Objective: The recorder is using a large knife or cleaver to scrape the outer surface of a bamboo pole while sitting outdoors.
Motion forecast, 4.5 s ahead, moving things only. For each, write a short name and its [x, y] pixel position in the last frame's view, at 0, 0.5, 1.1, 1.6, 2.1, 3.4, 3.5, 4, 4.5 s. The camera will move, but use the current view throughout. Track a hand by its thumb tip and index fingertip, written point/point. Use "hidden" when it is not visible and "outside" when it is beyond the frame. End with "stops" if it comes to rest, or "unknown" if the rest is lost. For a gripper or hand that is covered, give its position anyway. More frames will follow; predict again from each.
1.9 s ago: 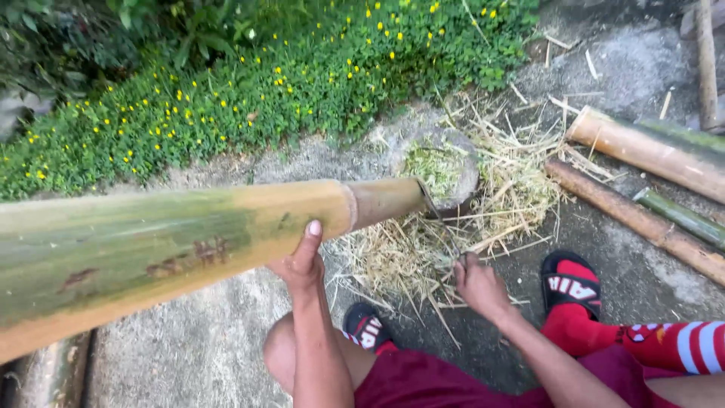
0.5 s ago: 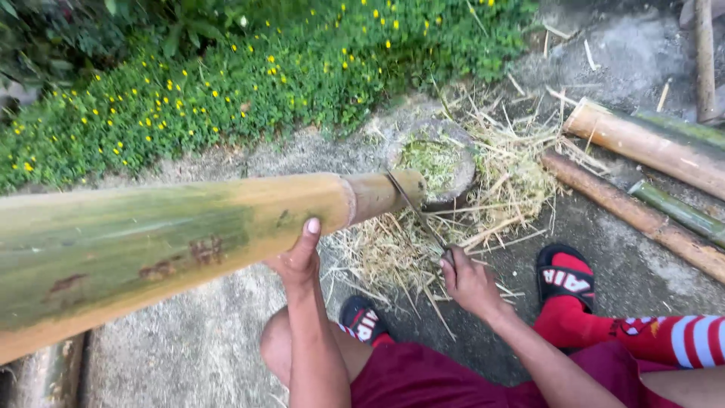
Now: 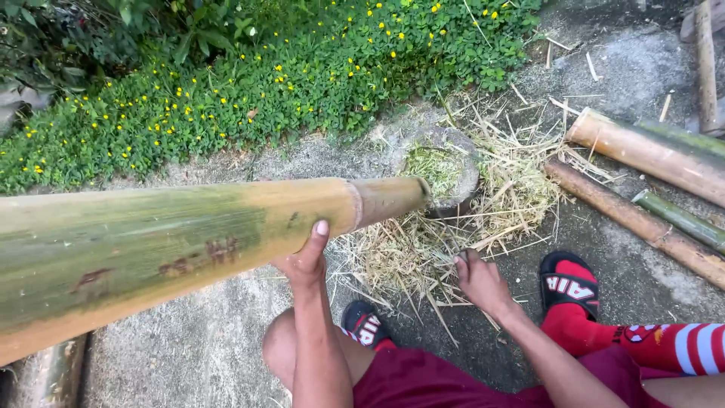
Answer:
long green and yellow bamboo pole: [222, 233] [218, 234] [205, 232] [203, 228] [201, 231] [207, 231] [206, 228] [209, 230] [212, 228]
large knife: [444, 223] [439, 227] [407, 231] [425, 225] [425, 227] [442, 221] [425, 218] [425, 218] [444, 221]
left hand: [323, 225]/[269, 191] [321, 224]/[270, 195] [308, 217]/[260, 202] [307, 216]/[252, 201] [304, 217]/[248, 203] [310, 215]/[250, 200] [310, 213]/[251, 201] [312, 216]/[261, 201] [314, 217]/[265, 198]
right hand: [462, 257]/[464, 259] [455, 265]/[455, 262] [440, 279]/[436, 268] [448, 279]/[445, 269] [451, 275]/[449, 268] [459, 258]/[465, 242] [452, 271]/[455, 256] [453, 266]/[450, 249] [462, 259]/[461, 256]

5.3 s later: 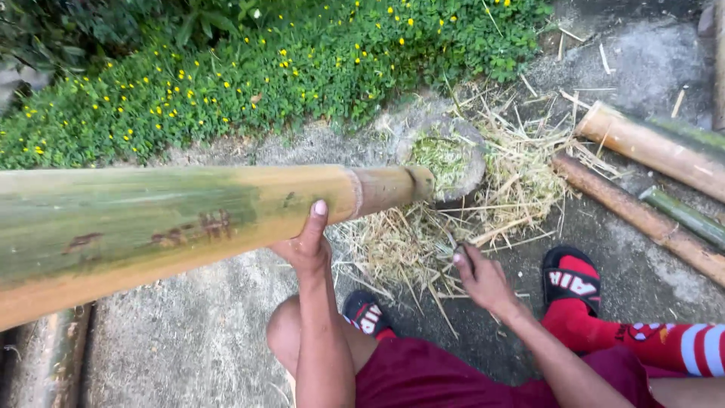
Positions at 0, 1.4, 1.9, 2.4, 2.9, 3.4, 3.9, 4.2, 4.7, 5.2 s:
large knife: [437, 215] [435, 218] [408, 216] [432, 214] [440, 216] [422, 217] [446, 217] [444, 218] [434, 212] [427, 216]
left hand: [319, 208]/[275, 188] [328, 205]/[279, 187] [320, 197]/[271, 190] [313, 198]/[249, 199] [312, 199]/[251, 191] stops
right hand: [461, 257]/[465, 240] [455, 261]/[456, 245] [439, 271]/[435, 252] [448, 265]/[449, 244] [459, 256]/[462, 245] [454, 268]/[452, 251] [465, 258]/[464, 252] [458, 260]/[458, 252] [462, 264]/[463, 249] [453, 266]/[454, 249]

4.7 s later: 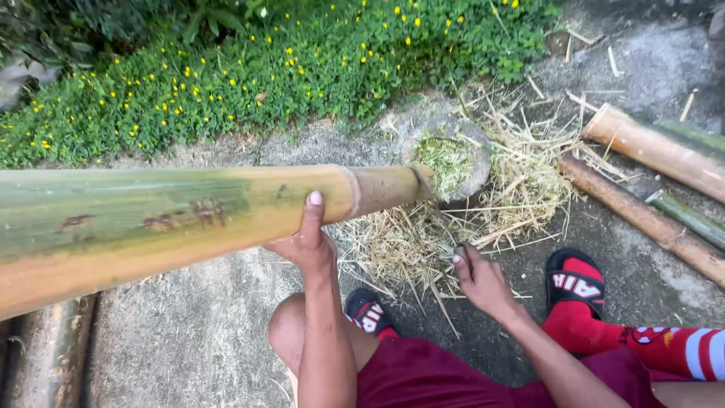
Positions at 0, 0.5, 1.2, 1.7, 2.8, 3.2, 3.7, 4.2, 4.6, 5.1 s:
long green and yellow bamboo pole: [210, 214] [211, 217] [211, 214] [213, 216] [207, 218] [201, 218] [207, 218] [209, 219] [209, 218] [216, 201]
large knife: [438, 213] [431, 217] [444, 212] [442, 216] [448, 218] [447, 214] [426, 218] [452, 215] stops
right hand: [466, 265]/[467, 250] [457, 267]/[458, 250] [465, 260]/[468, 251] [461, 264]/[462, 246] [464, 259]/[465, 254] [467, 255]/[467, 251] [454, 263]/[453, 244] [468, 255]/[470, 245] [471, 251]/[471, 250] [468, 249]/[471, 245]

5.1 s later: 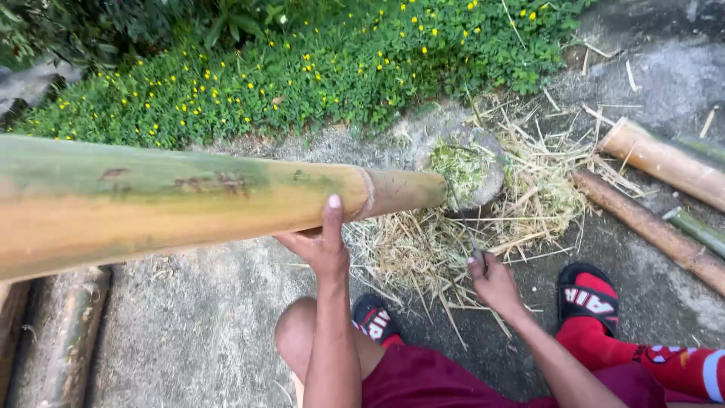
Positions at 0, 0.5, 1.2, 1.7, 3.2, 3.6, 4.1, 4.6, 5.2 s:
long green and yellow bamboo pole: [229, 201] [229, 215] [226, 211] [222, 209] [213, 209] [210, 211] [210, 209] [214, 209] [221, 210]
large knife: [462, 220] [457, 223] [459, 224] [444, 219] [446, 220] [451, 222] [438, 221] [459, 221] [447, 221]
right hand: [474, 255]/[478, 252] [476, 258]/[475, 251] [475, 261]/[479, 248] [465, 263]/[472, 247] [465, 274]/[467, 266] [474, 275]/[477, 264] [464, 277]/[469, 256] [474, 269]/[476, 260] [468, 270]/[476, 248]

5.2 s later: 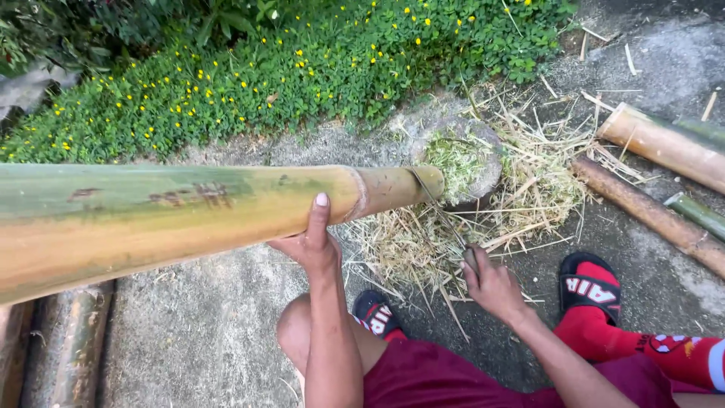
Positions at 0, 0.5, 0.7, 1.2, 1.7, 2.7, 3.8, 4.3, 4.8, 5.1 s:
large knife: [444, 214] [457, 212] [451, 211] [430, 218] [445, 215] [429, 217] [437, 216] [454, 214] [439, 211] [445, 211]
left hand: [320, 201]/[266, 189] [321, 201]/[267, 192] [319, 201]/[253, 197] [320, 200]/[267, 191] [319, 193]/[252, 195] [314, 196]/[246, 197] [315, 198]/[254, 198] [313, 196]/[246, 201] [313, 194]/[250, 197] [312, 195]/[252, 197]
right hand: [466, 263]/[474, 241] [474, 259]/[476, 247] [473, 261]/[478, 246] [458, 270]/[461, 248] [471, 269]/[468, 252] [454, 263]/[457, 243] [460, 255]/[461, 240] [470, 252]/[475, 240] [463, 261]/[465, 246] [469, 260]/[472, 248]

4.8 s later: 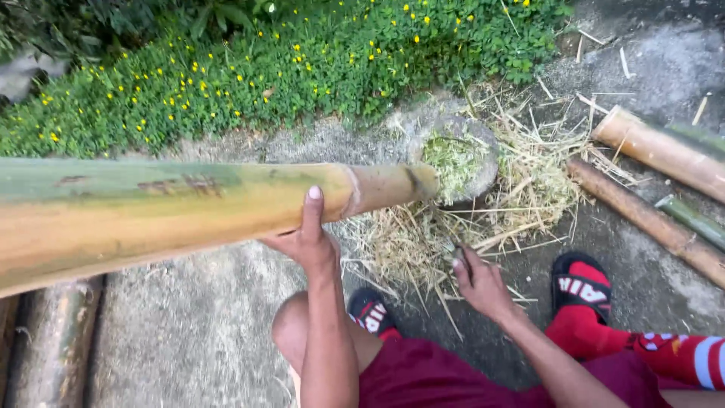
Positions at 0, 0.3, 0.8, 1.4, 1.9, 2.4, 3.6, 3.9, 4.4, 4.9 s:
long green and yellow bamboo pole: [204, 206] [203, 209] [203, 208] [200, 211] [205, 204] [206, 194] [204, 193] [202, 193] [206, 191] [200, 199]
large knife: [437, 214] [443, 214] [438, 216] [427, 218] [451, 216] [443, 221] [438, 215] [451, 213] [441, 215] [453, 214]
left hand: [312, 195]/[249, 198] [312, 196]/[251, 197] [311, 195]/[244, 201] [311, 196]/[235, 204] [312, 200]/[241, 196] [316, 198]/[249, 174] stops
right hand: [460, 264]/[462, 249] [466, 263]/[470, 251] [455, 267]/[456, 245] [454, 262]/[454, 243] [464, 253]/[461, 247] [459, 271]/[461, 253] [466, 261]/[466, 237] [475, 263]/[474, 242] [466, 267]/[463, 241] [474, 253]/[473, 232]

